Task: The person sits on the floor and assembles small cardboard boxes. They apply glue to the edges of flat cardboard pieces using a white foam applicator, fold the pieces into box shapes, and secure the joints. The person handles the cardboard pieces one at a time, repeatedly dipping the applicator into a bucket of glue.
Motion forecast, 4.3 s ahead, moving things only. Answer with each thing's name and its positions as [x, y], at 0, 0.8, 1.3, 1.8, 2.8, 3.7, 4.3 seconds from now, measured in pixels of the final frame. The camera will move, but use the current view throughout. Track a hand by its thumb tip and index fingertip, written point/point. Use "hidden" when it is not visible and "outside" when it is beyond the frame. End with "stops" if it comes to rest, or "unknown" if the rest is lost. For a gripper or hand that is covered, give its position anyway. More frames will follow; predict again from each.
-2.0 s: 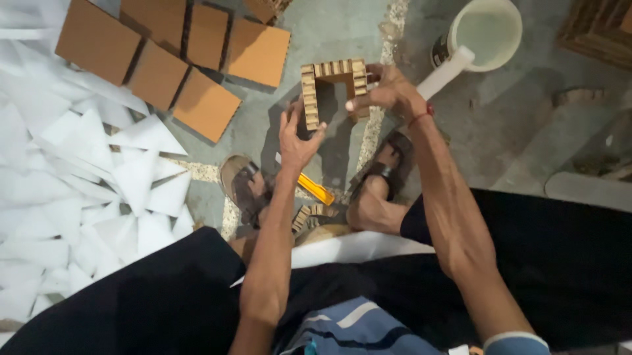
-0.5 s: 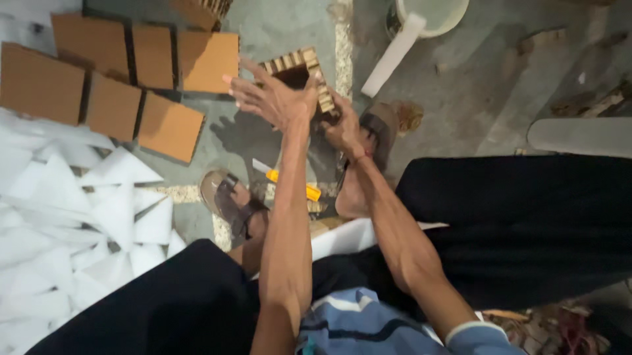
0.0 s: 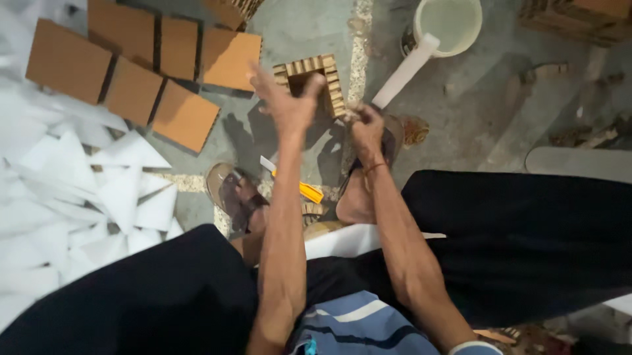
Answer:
left hand: [318, 76]/[251, 65] [286, 127]/[278, 112] [274, 117]/[267, 112] [277, 93]/[279, 93] [297, 88]/[264, 74] [309, 83]/[287, 63] [229, 99]/[214, 101]
right hand: [349, 113]/[349, 102] [320, 97]/[330, 64] [320, 99]/[329, 67] [322, 100]/[333, 68] [323, 94]/[340, 75] unknown

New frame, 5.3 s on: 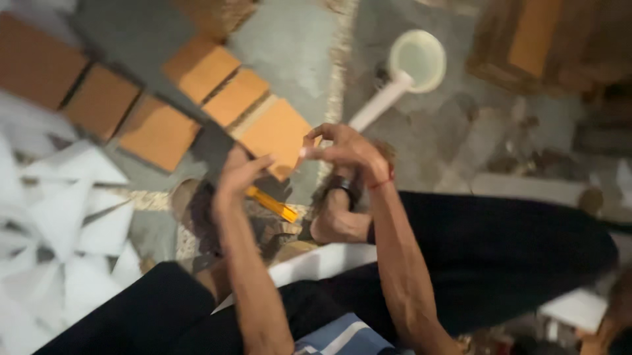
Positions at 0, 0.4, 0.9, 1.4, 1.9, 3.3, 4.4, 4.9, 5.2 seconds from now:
three-panel scored cardboard strip: [239, 103] [284, 141] [300, 115] [279, 115] [292, 116] [295, 120] [292, 128] [291, 127] [296, 136]
white foam applicator strip: [380, 103] [380, 103] [420, 89] [438, 64] [470, 68] [381, 113] [343, 82] [356, 80] [340, 70]
left hand: [271, 155]/[261, 134] [270, 182]/[267, 155] [271, 144]/[271, 94] [219, 119]/[245, 101] [223, 141]/[254, 118] [267, 146]/[270, 129] [272, 152]/[273, 133] stops
right hand: [309, 156]/[318, 135] [382, 129]/[381, 112] [408, 93]/[428, 75] [424, 67]/[438, 60] [462, 69]/[457, 72] [359, 130]/[366, 113] [338, 107]/[341, 97] [340, 101]/[342, 87] [326, 88]/[330, 75]

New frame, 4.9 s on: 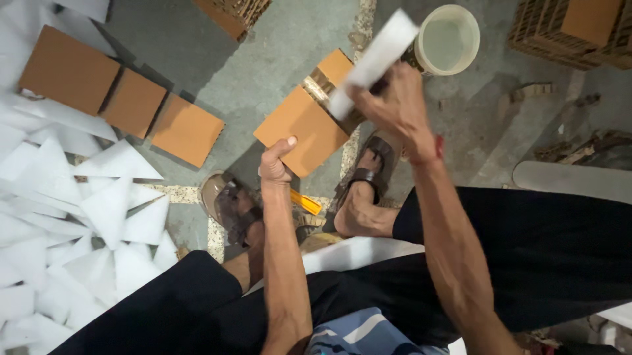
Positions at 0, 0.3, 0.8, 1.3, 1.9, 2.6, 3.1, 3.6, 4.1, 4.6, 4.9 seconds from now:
three-panel scored cardboard strip: [310, 115] [314, 124] [326, 116] [319, 113] [323, 108] [324, 104] [322, 106] [324, 105] [322, 112] [326, 102] [319, 109]
white foam applicator strip: [373, 63] [356, 54] [398, 114] [521, 22] [501, 21] [468, 52] [389, 137] [368, 121] [357, 69] [392, 121] [366, 44]
left hand: [291, 142]/[292, 122] [291, 144]/[293, 123] [291, 142]/[296, 121] [286, 139]/[291, 122] [288, 133]/[295, 116] [302, 126]/[303, 108] [306, 126]/[304, 110] [312, 127]/[309, 112] [314, 128]/[304, 112] [308, 127]/[303, 110] [308, 124]/[302, 106]
right hand: [353, 89]/[358, 72] [338, 76]/[343, 60] [385, 139]/[392, 124] [483, 26]/[495, 22] [494, 22]/[498, 21] [446, 68]/[443, 63] [359, 138]/[360, 127] [338, 116]/[333, 105] [328, 82]/[328, 75] [366, 131]/[353, 121] [337, 66]/[339, 57]

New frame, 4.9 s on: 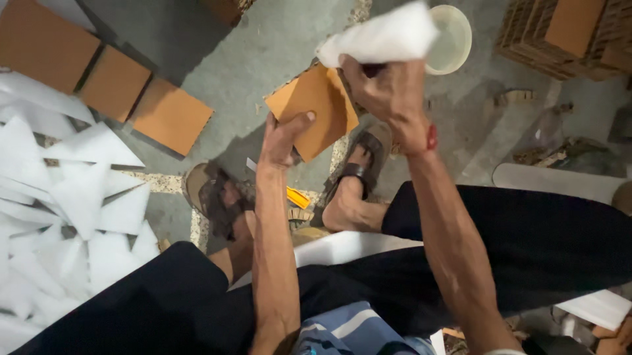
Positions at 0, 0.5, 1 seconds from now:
white foam applicator strip: [378, 37] [417, 95] [384, 108]
right hand: [347, 58]/[349, 49] [380, 113]/[378, 99] [364, 112]/[354, 100]

